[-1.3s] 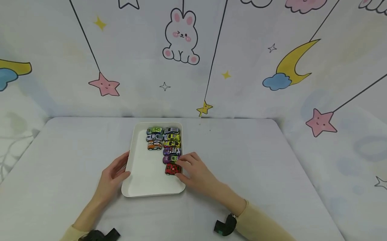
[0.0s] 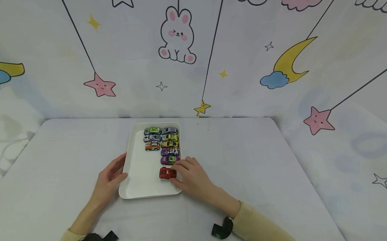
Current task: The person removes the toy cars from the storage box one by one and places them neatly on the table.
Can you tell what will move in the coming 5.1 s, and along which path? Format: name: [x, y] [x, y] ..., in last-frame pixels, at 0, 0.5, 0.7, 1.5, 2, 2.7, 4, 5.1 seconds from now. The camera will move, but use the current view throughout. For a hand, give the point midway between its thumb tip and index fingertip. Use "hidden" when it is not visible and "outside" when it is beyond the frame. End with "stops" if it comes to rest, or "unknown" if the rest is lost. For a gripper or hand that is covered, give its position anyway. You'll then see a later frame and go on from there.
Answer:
red toy car: [168, 173] [188, 165] [198, 161] [203, 153] [204, 144] [201, 137] stops
right hand: [172, 175] [193, 167] [202, 164] [207, 155] [207, 145] [204, 137] [184, 155] [173, 167]

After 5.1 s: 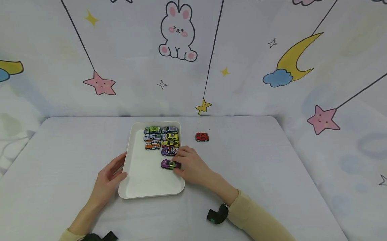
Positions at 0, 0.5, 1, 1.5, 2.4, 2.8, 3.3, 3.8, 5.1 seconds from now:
purple and green toy car: [171, 165] [169, 165] [167, 160] [173, 153] [200, 144] [203, 144] stops
right hand: [174, 167] [173, 167] [172, 163] [179, 155] [206, 144] [208, 144] [208, 145] stops

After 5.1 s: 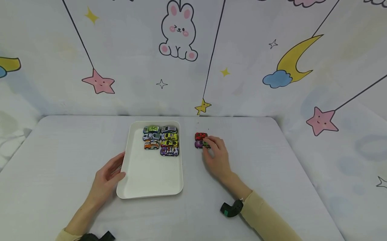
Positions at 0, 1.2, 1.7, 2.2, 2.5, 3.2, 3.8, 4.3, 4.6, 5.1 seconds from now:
purple and white toy car: [170, 151] [170, 152] [170, 154] [169, 155] [168, 155] [180, 150] [198, 149] [201, 151] stops
right hand: [204, 145] [173, 152] [173, 155] [172, 156] [171, 156] [185, 153] [201, 152] [206, 154] stops

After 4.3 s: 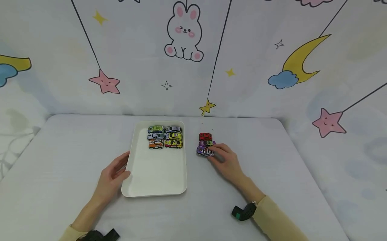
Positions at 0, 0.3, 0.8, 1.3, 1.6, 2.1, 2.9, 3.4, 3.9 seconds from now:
right hand: [210, 154] [211, 153] [211, 153] [212, 152] [213, 150] [188, 154] [173, 146] [172, 149] [171, 149]

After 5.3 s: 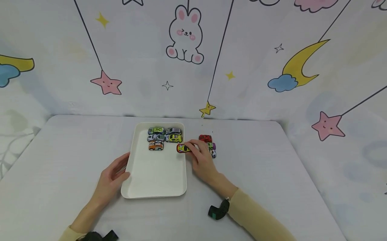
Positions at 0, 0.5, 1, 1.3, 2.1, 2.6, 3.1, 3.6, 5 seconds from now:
yellow toy car with red trim: [185, 148] [198, 152] [219, 141] [226, 137] [222, 138] stops
right hand: [187, 148] [201, 152] [222, 141] [228, 137] [226, 138] [225, 138] [226, 139] [226, 140] [177, 140]

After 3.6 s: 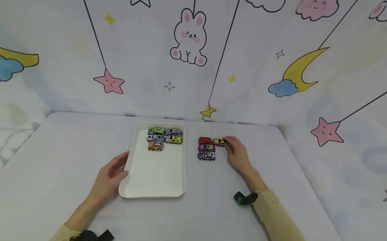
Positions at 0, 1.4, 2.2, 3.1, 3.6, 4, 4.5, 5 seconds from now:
yellow and white toy car: [174, 139] [174, 139] [173, 143] [177, 136] [203, 141] [221, 143] [224, 145] [224, 148]
right hand: [226, 142] [177, 141] [175, 143] [180, 138] [208, 142] [226, 144] [229, 146] [228, 148]

